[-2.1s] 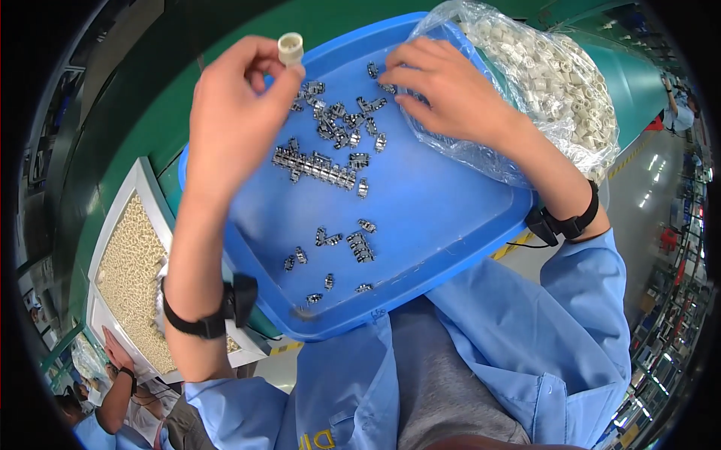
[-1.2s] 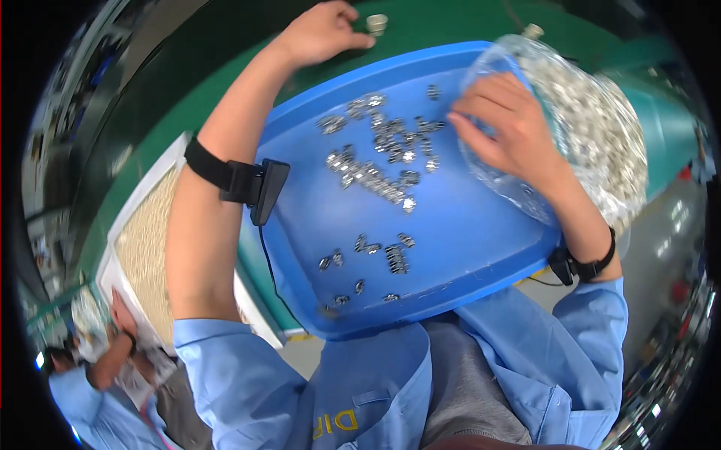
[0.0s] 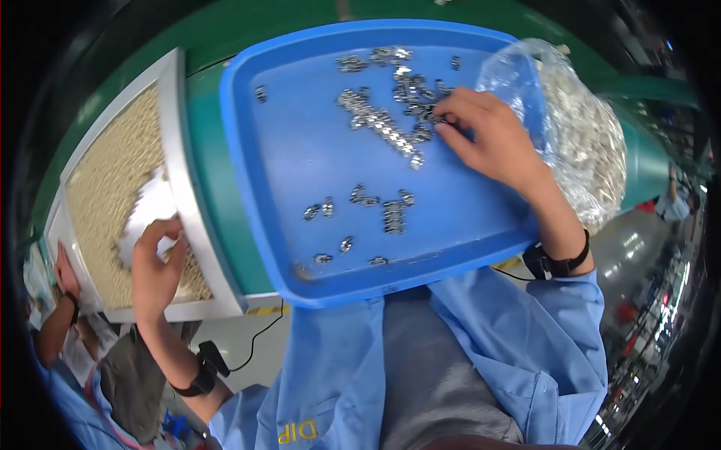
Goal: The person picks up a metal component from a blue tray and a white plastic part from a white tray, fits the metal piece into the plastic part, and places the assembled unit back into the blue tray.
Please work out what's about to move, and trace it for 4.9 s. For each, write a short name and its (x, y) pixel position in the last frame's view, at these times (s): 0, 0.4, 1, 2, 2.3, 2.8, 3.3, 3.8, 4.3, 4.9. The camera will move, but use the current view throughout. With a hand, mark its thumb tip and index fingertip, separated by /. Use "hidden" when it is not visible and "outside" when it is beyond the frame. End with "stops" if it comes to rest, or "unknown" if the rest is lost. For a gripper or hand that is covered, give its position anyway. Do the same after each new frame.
cream slotted plastic core: hidden (167, 228) (317, 218) (385, 215) (388, 221) (396, 221) (372, 198) (379, 204) (376, 209) (376, 210)
small metal contact: (438, 118) (446, 127) (448, 167) (421, 219) (414, 213) (405, 218) (374, 201) (380, 206) (377, 211) (377, 213)
left hand: (180, 242)/(180, 229) (162, 229)/(163, 222) (302, 217)/(328, 184) (368, 220)/(384, 192) (371, 225)/(385, 194) (378, 235)/(389, 203) (365, 209)/(363, 172) (369, 208)/(380, 177) (363, 209)/(380, 181) (364, 213)/(382, 186)
right hand: (447, 126)/(445, 113) (453, 132)/(455, 122) (449, 171)/(443, 155) (435, 223)/(437, 201) (424, 227)/(437, 204) (413, 234)/(428, 213) (439, 195)/(439, 164) (547, 111)/(541, 90) (543, 84)/(543, 71) (557, 89)/(551, 85)

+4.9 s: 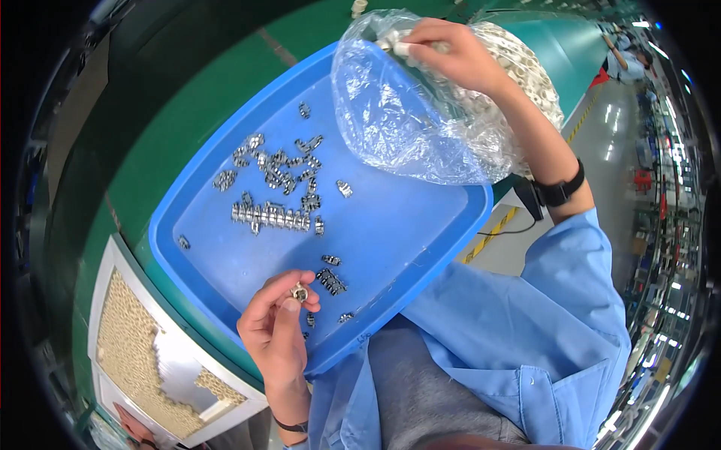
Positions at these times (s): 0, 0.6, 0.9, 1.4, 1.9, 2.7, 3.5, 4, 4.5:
cream slotted plastic core: (299, 294) (303, 288) (300, 285) (317, 294) (316, 289) hidden hidden hidden hidden
small metal contact: (301, 295) (309, 289) (306, 286) (333, 292) hidden hidden hidden hidden hidden
white plastic sleeve: (401, 48) (377, 190) (376, 190) (367, 253) (348, 276) (319, 265) (225, 115) (239, 64) (251, 60)
small metal contact: hidden hidden hidden hidden hidden hidden hidden (321, 142) (351, 145)
left hand: (292, 300)/(291, 272) (297, 296)/(297, 268) (296, 296)/(296, 266) (320, 306)/(309, 276) (320, 308)/(302, 287) (313, 282)/(300, 257) (229, 143)/(219, 130) (237, 78)/(232, 72) (248, 78)/(240, 71)
right hand: (412, 52)/(406, 52) (392, 184)/(395, 176) (388, 195)/(378, 186) (365, 275)/(339, 249) (349, 298)/(323, 267) (320, 284)/(304, 260) (337, 133)/(321, 120) (335, 144)/(335, 138) (355, 154)/(349, 147)

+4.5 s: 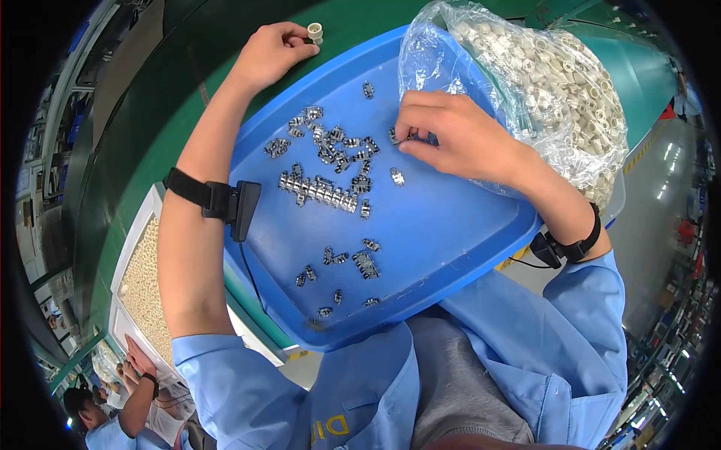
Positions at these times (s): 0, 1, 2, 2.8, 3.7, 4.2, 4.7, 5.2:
white plastic sleeve: (315, 32) (225, 156) stops
cream slotted plastic core: hidden hidden (220, 366) (311, 284) (336, 291) (338, 295) (326, 300) (301, 285)
small metal contact: (410, 135) (409, 182) (381, 227) (347, 275) (344, 291) (344, 293) (321, 289) (302, 285)
left hand: (311, 49)/(304, 40) (202, 342)/(197, 333) (229, 353)/(199, 346) (318, 289)/(303, 261) (347, 306)/(323, 295) (350, 311)/(325, 299) (338, 311)/(314, 295) (304, 299)/(286, 278)
right hand: (413, 145)/(408, 137) (426, 186)/(415, 183) (402, 232)/(388, 226) (369, 279)/(351, 265) (365, 288)/(350, 281) (362, 293)/(349, 288) (351, 307)/(332, 291) (515, 101)/(495, 79)

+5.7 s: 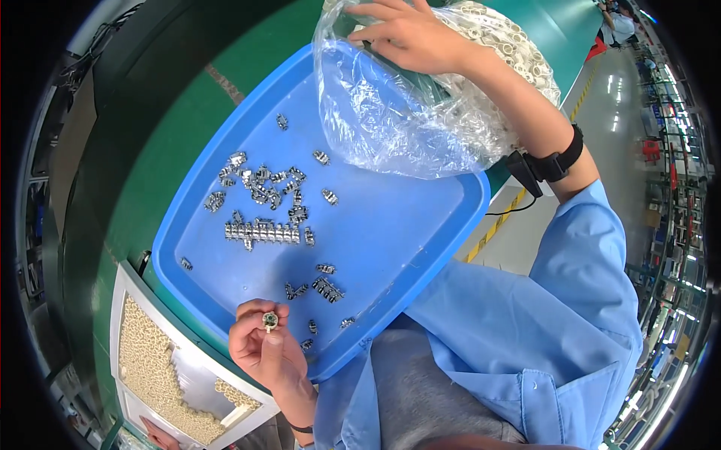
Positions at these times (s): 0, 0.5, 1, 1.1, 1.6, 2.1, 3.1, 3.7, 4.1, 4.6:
cream slotted plastic core: (270, 321) (278, 325) (307, 307) (309, 303) (308, 313) (309, 304) hidden hidden hidden hidden
small metal contact: (272, 321) (279, 325) (314, 302) (318, 296) (316, 305) hidden hidden hidden hidden hidden
white plastic sleeve: hidden (358, 35) (384, 159) (372, 206) (344, 286) (333, 288) (183, 138) (188, 109) (191, 107) (180, 122)
small metal contact: (283, 121) (283, 121) (283, 121) (283, 121) (283, 121) (283, 121) hidden (299, 129) (292, 143) (313, 167)
left hand: (274, 335)/(256, 318) (286, 340)/(262, 322) (317, 321)/(287, 296) (325, 321)/(294, 295) (327, 328)/(297, 307) (327, 316)/(303, 298) (197, 151)/(187, 146) (194, 119)/(189, 115) (193, 119)/(184, 115) (148, 411)/(142, 398)
right hand: (380, 49)/(358, 38) (386, 56)/(377, 48) (387, 170)/(349, 159) (374, 220)/(330, 205) (346, 304)/(310, 286) (338, 309)/(307, 291) (304, 113)/(282, 114) (305, 132)/(303, 124) (297, 145)/(306, 134) (328, 170)/(339, 161)

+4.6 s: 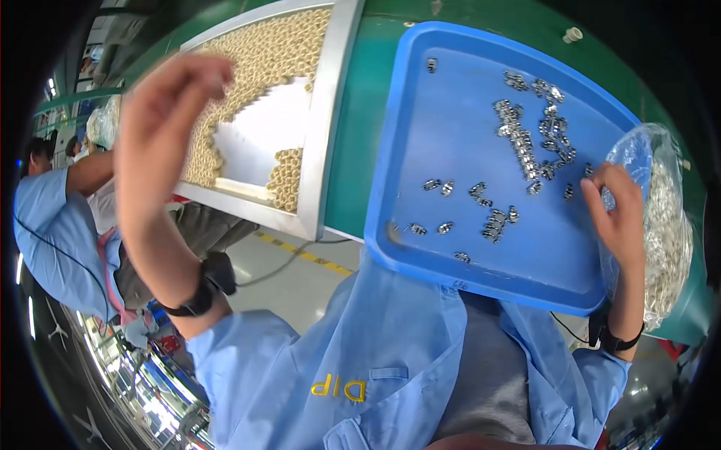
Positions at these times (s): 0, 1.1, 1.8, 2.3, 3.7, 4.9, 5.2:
cream slotted plastic core: hidden (282, 157) (537, 252) (543, 242) (533, 236) (542, 255) (539, 252)
small metal contact: (589, 172) (539, 219) (577, 270) (574, 253) hidden (554, 262) (549, 259)
left hand: (224, 75)/(237, 62) (270, 156)/(284, 147) (525, 240)/(547, 228) (529, 225)/(552, 220) (517, 230)/(540, 215) (525, 241)/(548, 231) (524, 240)/(543, 232)
right hand: (589, 184)/(599, 191) (540, 226)/(550, 221) (574, 298)/(582, 262) (561, 275)/(583, 254) (549, 248)/(563, 236) (551, 277)/(573, 258) (554, 264)/(573, 255)

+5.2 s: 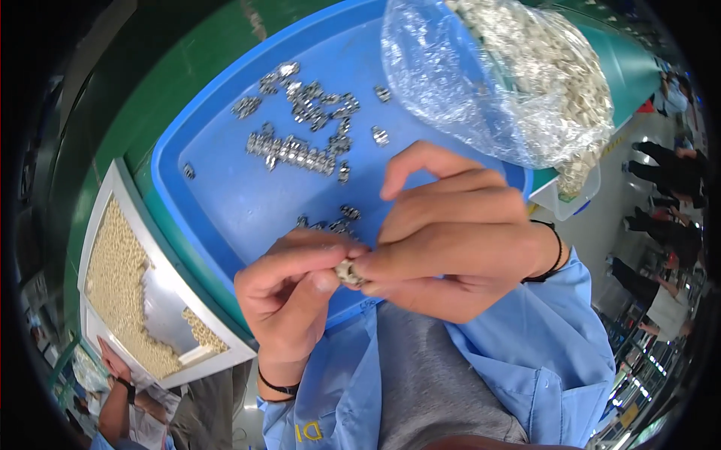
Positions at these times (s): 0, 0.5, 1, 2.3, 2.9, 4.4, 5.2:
cream slotted plastic core: (348, 271) (309, 264) (364, 262) (357, 277) (332, 282) (363, 288) (339, 308)
small metal contact: (357, 274) (366, 270) (376, 265) (366, 280) hidden (374, 290) (396, 305)
left hand: (321, 279)/(331, 251) (296, 266)/(297, 240) (333, 269)/(346, 239) (328, 284)/(342, 256) (311, 282)/(331, 257) (333, 291)/(349, 263) (309, 296)/(327, 287)
right hand: (367, 273)/(362, 260) (363, 273)/(369, 266) (396, 267)/(388, 257) (379, 271)/(376, 270) (378, 280)/(380, 277) (372, 300)/(380, 282) (403, 287)/(432, 290)

